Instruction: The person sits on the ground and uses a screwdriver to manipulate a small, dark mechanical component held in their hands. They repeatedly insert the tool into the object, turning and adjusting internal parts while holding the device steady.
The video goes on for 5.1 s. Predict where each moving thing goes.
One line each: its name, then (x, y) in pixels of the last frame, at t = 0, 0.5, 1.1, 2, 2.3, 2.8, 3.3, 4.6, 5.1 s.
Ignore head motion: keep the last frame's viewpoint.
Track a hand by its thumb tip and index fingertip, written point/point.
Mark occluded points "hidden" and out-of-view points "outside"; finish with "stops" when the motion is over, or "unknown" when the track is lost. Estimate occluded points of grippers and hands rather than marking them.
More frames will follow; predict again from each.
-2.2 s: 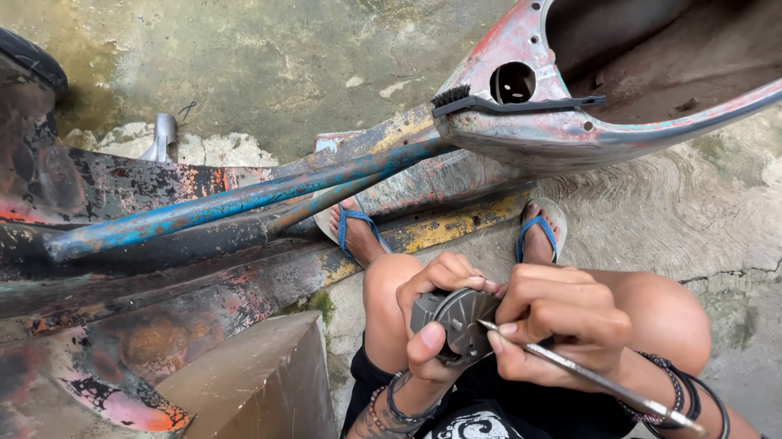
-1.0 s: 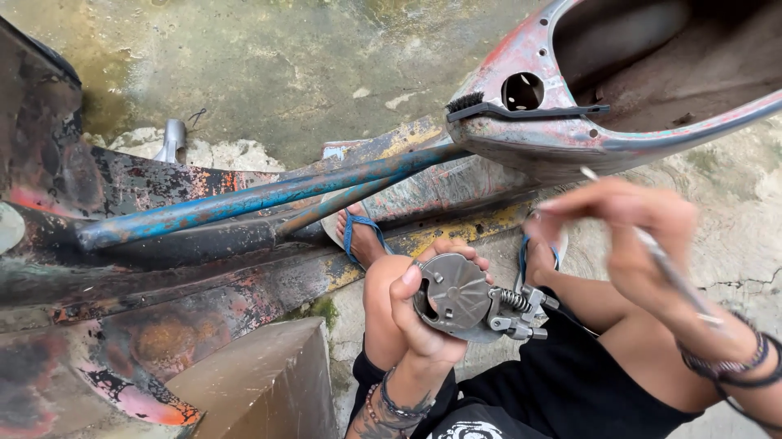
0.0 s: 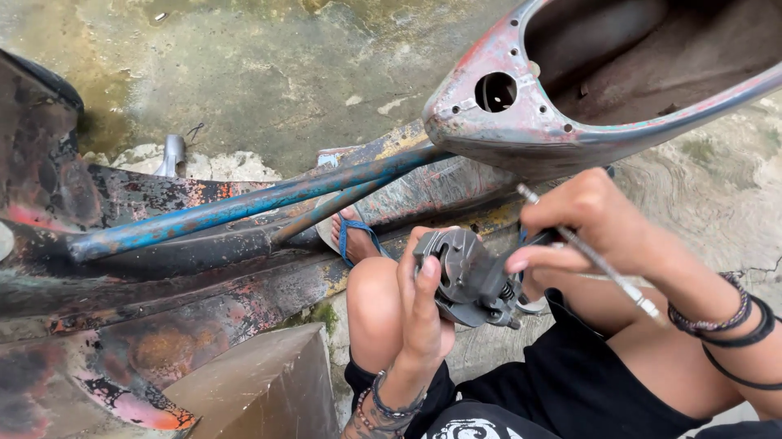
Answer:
round dark metal mechanical component: (464, 278) (483, 287) (480, 294) (483, 297) (486, 293) (485, 307) (472, 303) (453, 293) (449, 286)
thin metal screwdriver: (590, 254) (601, 263) (603, 277) (666, 250) (628, 257) (653, 209) (563, 134) (681, 89) (712, 106)
black cleaning brush: (532, 244) (551, 249) (555, 260) (612, 224) (579, 237) (623, 182) (543, 109) (513, 99) (513, 99)
left hand: (435, 260)/(451, 246) (466, 282)/(475, 259) (469, 288)/(478, 261) (453, 281)/(471, 258) (466, 283)/(478, 264) (456, 284)/(478, 268) (439, 274)/(468, 262) (414, 265)/(443, 248) (409, 262)/(431, 238)
right hand: (505, 269)/(561, 244) (518, 281)/(569, 249) (524, 282)/(576, 253) (569, 251)/(620, 232) (525, 289)/(584, 260) (567, 207)/(623, 198) (518, 111)/(534, 100) (607, 71)/(620, 87) (659, 105)/(649, 115)

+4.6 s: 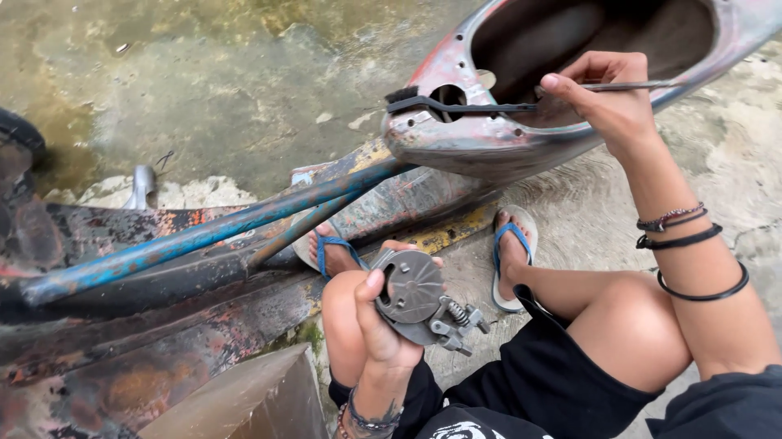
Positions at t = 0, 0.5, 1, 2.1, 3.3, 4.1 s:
round dark metal mechanical component: (419, 298) (416, 292) (427, 320) (510, 284) (509, 249) (512, 250)
thin metal screwdriver: (611, 87) (643, 99) (724, 79) (595, 326) (563, 291) (578, 300)
left hand: (378, 274)/(407, 255) (374, 271)/(395, 246) (381, 299)/(385, 263) (494, 253)/(517, 254) (505, 227)/(512, 229) (492, 225)/(518, 236)
right hand: (544, 75)/(558, 88) (597, 102)/(590, 112) (637, 96)/(640, 98) (558, 299)/(559, 290) (520, 264)/(528, 260) (524, 279)/(544, 287)

